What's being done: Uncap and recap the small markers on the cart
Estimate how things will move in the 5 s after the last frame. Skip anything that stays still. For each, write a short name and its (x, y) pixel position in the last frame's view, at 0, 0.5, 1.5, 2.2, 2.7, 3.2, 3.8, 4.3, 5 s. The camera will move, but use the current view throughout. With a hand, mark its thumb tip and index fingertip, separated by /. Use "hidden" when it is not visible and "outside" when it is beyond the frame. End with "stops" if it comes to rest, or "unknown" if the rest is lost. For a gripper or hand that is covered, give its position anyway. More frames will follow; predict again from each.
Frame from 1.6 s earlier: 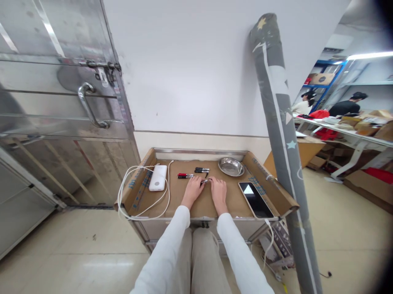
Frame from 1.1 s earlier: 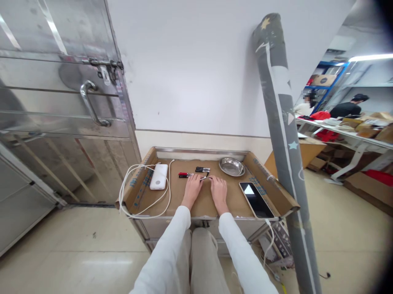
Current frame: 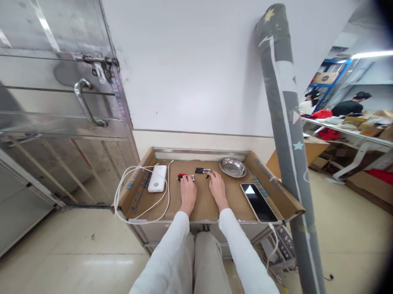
small black marker: (202, 171) (204, 171) (203, 177) (204, 176) (204, 176) (204, 176) (200, 175) (197, 177) (190, 181)
left hand: (190, 182)/(192, 178) (201, 176)/(204, 172) (198, 172)/(201, 174) (201, 177)/(204, 176) (201, 177)/(205, 178) (204, 180)/(206, 174) (199, 178)/(201, 175) (198, 180)/(200, 176) (189, 187)/(191, 184)
right hand: (213, 179)/(209, 175) (212, 179)/(211, 178) (213, 178)/(213, 178) (210, 177)/(207, 177) (209, 178)/(206, 177) (209, 177)/(206, 176) (214, 177)/(211, 175) (206, 184)/(202, 173) (208, 182)/(205, 174)

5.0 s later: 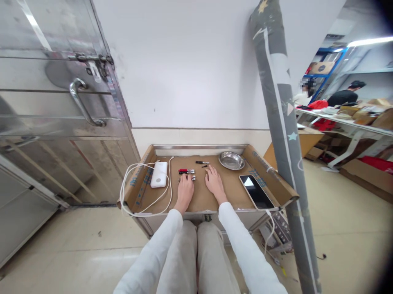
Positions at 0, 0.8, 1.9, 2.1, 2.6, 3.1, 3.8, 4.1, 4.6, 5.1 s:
small black marker: (203, 163) (203, 163) (203, 163) (203, 163) (203, 163) (203, 163) (202, 162) (212, 169) (198, 170) (191, 174)
left hand: (190, 182)/(192, 179) (199, 172)/(200, 169) (202, 170)/(202, 170) (201, 170)/(202, 169) (200, 172)/(202, 170) (198, 172)/(202, 169) (208, 168)/(210, 163) (211, 178)/(213, 175) (196, 174)/(197, 171) (194, 177)/(193, 174)
right hand: (208, 175)/(205, 168) (210, 172)/(204, 167) (211, 170)/(210, 170) (211, 170)/(210, 170) (209, 169)/(207, 170) (207, 169)/(203, 168) (214, 165)/(213, 164) (216, 168)/(214, 164) (206, 171)/(204, 170) (203, 177)/(202, 164)

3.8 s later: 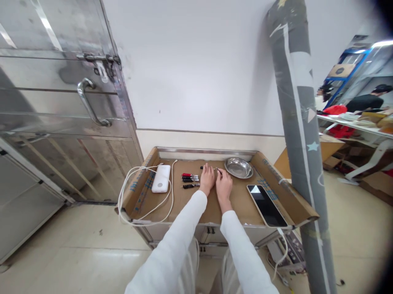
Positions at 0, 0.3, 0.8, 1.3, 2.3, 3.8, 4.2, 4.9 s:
small black marker: (191, 186) (191, 186) (191, 186) (191, 186) (191, 186) (204, 188) (210, 176) (207, 177)
small black marker: (207, 168) (217, 176) (202, 177) (195, 181) (189, 184) stops
left hand: (213, 174)/(215, 169) (216, 186)/(218, 183) (200, 181)/(201, 177) (197, 184)/(197, 181) (205, 194)/(209, 197) (200, 187)/(203, 185) (210, 177)/(209, 172) (206, 177)/(208, 175)
right hand: (219, 173)/(218, 170) (222, 175)/(220, 171) (211, 179)/(208, 176) (208, 185)/(206, 171) (217, 190)/(212, 181) (212, 185)/(208, 181) (215, 175)/(212, 174) (214, 179)/(211, 178)

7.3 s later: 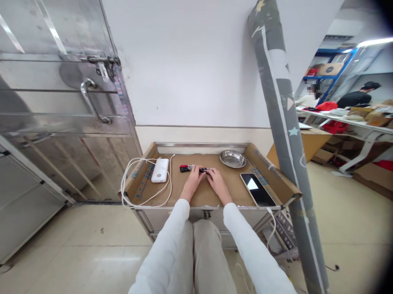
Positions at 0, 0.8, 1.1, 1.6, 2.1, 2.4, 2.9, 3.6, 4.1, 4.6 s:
small black marker: (186, 171) (186, 171) (186, 171) (186, 171) (186, 171) (186, 171) (186, 171) (185, 171) (185, 170) (201, 176)
left hand: (204, 173)/(204, 169) (200, 169)/(201, 166) (198, 169)/(199, 166) (198, 170)/(200, 168) (199, 174)/(204, 172) (204, 177)/(210, 177) (202, 175)/(204, 175) (195, 173)/(197, 173) (188, 173)/(188, 171) (201, 176)/(202, 175)

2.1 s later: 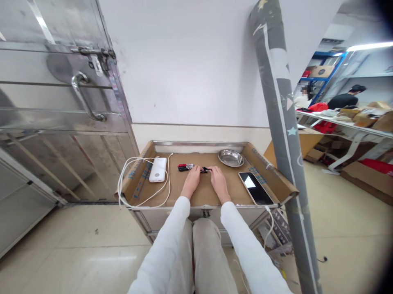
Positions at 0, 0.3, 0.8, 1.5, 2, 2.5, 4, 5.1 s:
small black marker: (185, 170) (185, 170) (185, 170) (183, 170) (183, 170) (200, 175) (205, 173) (204, 173)
left hand: (198, 173)/(203, 171) (203, 177)/(209, 176) (201, 174)/(203, 175) (194, 172)/(196, 172) (186, 172)/(187, 170) (200, 176)/(201, 174) (206, 179)/(209, 175) (199, 175)/(200, 175)

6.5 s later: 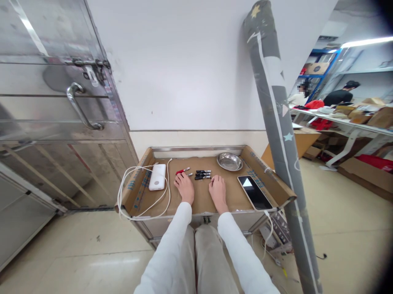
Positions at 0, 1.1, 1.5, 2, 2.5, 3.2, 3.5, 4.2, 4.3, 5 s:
small black marker: (187, 176) (185, 174) (187, 173) (196, 174) (200, 175) (200, 177) (201, 181) stops
left hand: (185, 178)/(185, 176) (187, 176)/(186, 176) (189, 174)/(189, 174) (197, 176)/(198, 174) (200, 178)/(197, 170) (196, 177)/(197, 175) (201, 184)/(202, 184) (200, 184)/(202, 184) (200, 184)/(202, 184) (197, 181)/(198, 182)
right hand: (214, 183)/(211, 182) (210, 180)/(208, 179) (208, 182)/(205, 179) (208, 181)/(207, 170) (205, 181)/(200, 174) (208, 178)/(205, 174) (208, 179)/(204, 174) (207, 184)/(206, 183) (209, 183)/(208, 183) (212, 185)/(207, 183)

